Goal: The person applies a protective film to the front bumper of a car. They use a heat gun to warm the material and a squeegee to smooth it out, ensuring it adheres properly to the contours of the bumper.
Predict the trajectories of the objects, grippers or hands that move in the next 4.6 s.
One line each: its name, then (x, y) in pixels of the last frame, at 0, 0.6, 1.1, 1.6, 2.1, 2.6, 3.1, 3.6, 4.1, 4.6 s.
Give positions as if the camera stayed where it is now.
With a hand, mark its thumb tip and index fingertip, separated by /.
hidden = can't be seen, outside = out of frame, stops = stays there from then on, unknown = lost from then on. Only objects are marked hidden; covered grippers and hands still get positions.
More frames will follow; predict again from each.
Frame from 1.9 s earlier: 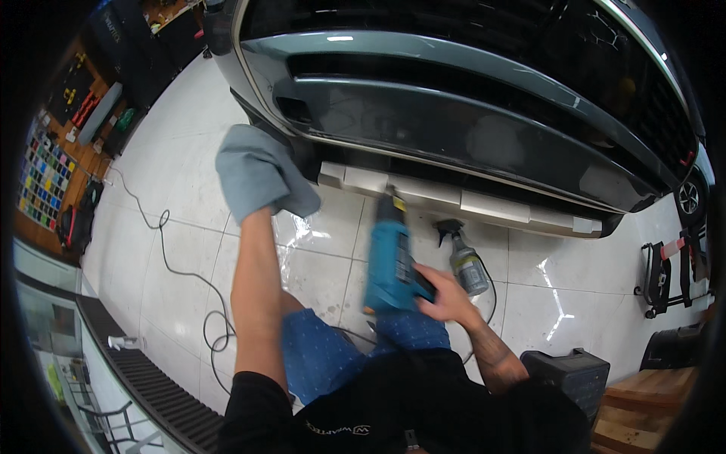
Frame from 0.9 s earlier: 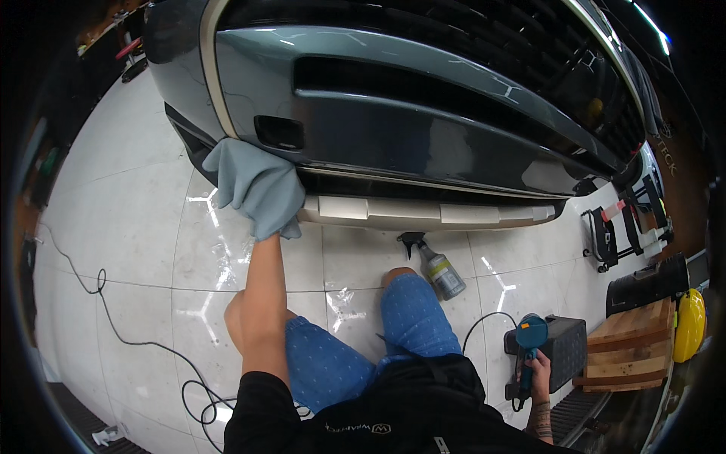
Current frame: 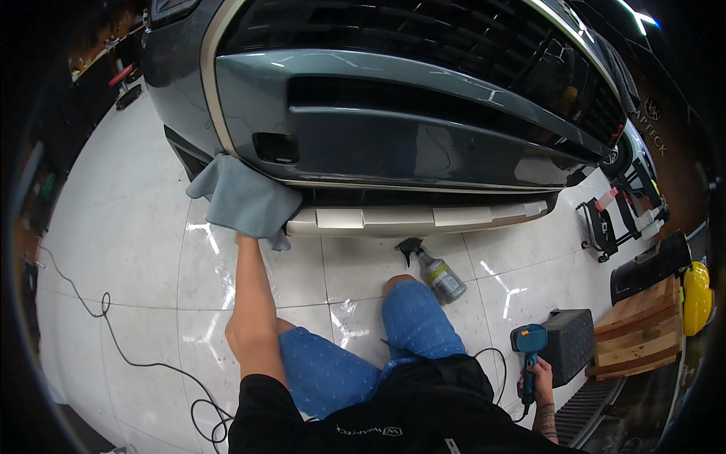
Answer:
gray-blue microfiber cloth: (246, 196) (253, 198) (262, 216) (255, 223) (243, 204) (250, 187) (258, 185) (259, 187) (256, 190) (250, 188)
teal corded heat gun: (529, 340) (530, 341) (530, 343) (472, 296) (323, 303) (331, 290) (448, 302) (502, 309) (512, 321) (511, 318)
left hand: (257, 183)/(244, 171) (257, 182)/(241, 169) (255, 193)/(235, 184) (251, 194)/(246, 190) (234, 197)/(236, 183) (264, 183)/(258, 169) (277, 178)/(263, 162) (270, 170)/(250, 157) (268, 173)/(248, 161) (261, 173)/(247, 159)
right hand: (531, 370)/(528, 363) (530, 369)/(527, 365) (527, 370)/(525, 366) (482, 338)/(492, 303) (367, 332)/(356, 295) (380, 321)/(367, 284) (473, 339)/(469, 306) (515, 348)/(520, 319) (522, 360)/(527, 336) (518, 359)/(527, 333)

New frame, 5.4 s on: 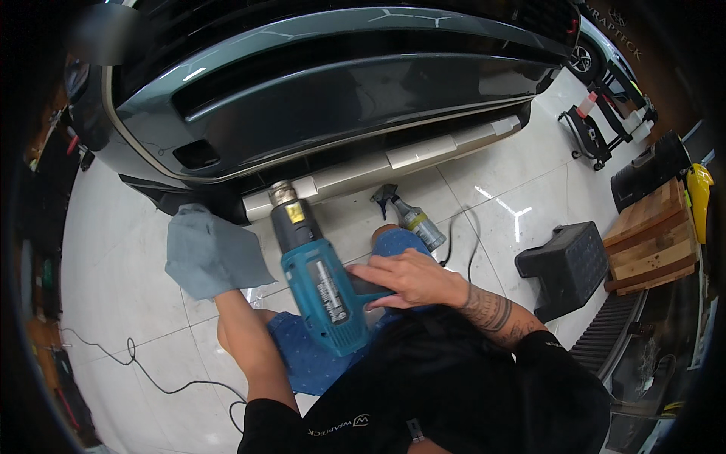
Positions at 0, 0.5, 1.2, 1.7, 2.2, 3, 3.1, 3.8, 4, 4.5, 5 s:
gray-blue microfiber cloth: (211, 252) (207, 268) (232, 262) (205, 254) (210, 271) (232, 184) (234, 184) (262, 166) (267, 166) (274, 167) (304, 156)
teal corded heat gun: (319, 284) (288, 287) (419, 215) (424, 210) (312, 250) (493, 233) (494, 233) (500, 220) stops
left hand: (206, 225)/(192, 216) (214, 236)/(202, 225) (237, 237)/(219, 225) (219, 228)/(202, 221) (208, 238)/(192, 232) (216, 156)/(210, 152) (215, 156)/(209, 153) (224, 144)/(223, 136) (224, 147)/(224, 138) (244, 144)/(241, 140) (289, 129)/(284, 124)
right hand: (373, 309)/(354, 265) (340, 313)/(322, 272) (432, 258)/(430, 217) (442, 254)/(440, 211) (359, 276)/(341, 236) (506, 269)/(507, 248) (507, 269)/(508, 248) (511, 249)/(509, 232) stops

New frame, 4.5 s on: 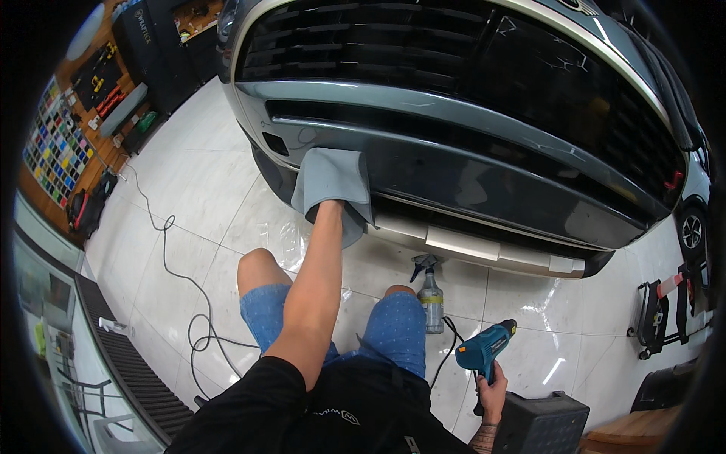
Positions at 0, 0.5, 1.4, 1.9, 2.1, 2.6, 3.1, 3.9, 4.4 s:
gray-blue microfiber cloth: (334, 184) (358, 190) (436, 221) (503, 247) (506, 250) (384, 302) (285, 268) (281, 261) (276, 260)
teal corded heat gun: (484, 346) (481, 348) (485, 364) (493, 377) (488, 378) (475, 369) (461, 372) stops
left hand: (319, 154)/(323, 150) (356, 163)/(359, 156) (472, 202)/(465, 193) (536, 241)/(530, 243) (530, 243)/(530, 240) (356, 301)/(359, 290) (297, 269)/(295, 258) (296, 269)/(298, 257) (291, 266)/(294, 254)
right hand: (480, 378)/(492, 361) (480, 378)/(491, 361) (478, 395)/(491, 378) (481, 409)/(496, 395) (477, 408)/(494, 394) (455, 386)/(472, 384) (529, 257)/(532, 253) (460, 215)/(469, 209) (363, 252)/(368, 242)

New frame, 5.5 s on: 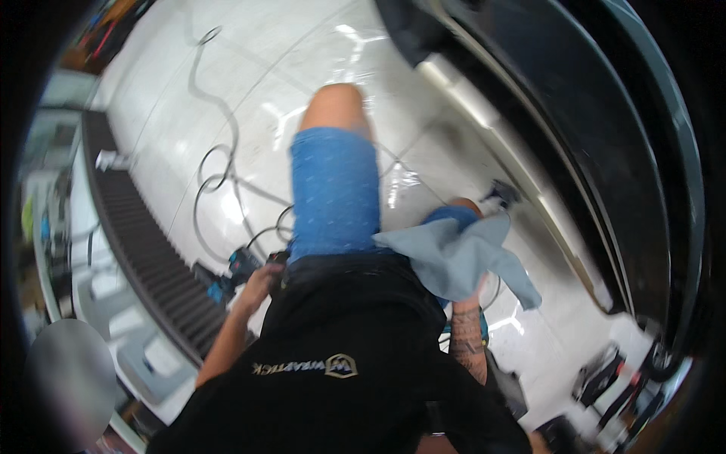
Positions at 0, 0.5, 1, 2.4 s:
gray-blue microfiber cloth: (459, 254) (410, 239) (473, 236) (497, 247)
small black squeegee: (277, 260) (286, 222) (306, 160) hidden
left hand: (272, 276)/(282, 274) (266, 250)/(269, 248) (294, 163)/(302, 125) (514, 234)/(538, 218)
right hand: (473, 248)/(463, 240) (416, 242)/(407, 239) (476, 256)/(483, 247) (513, 230)/(524, 215)

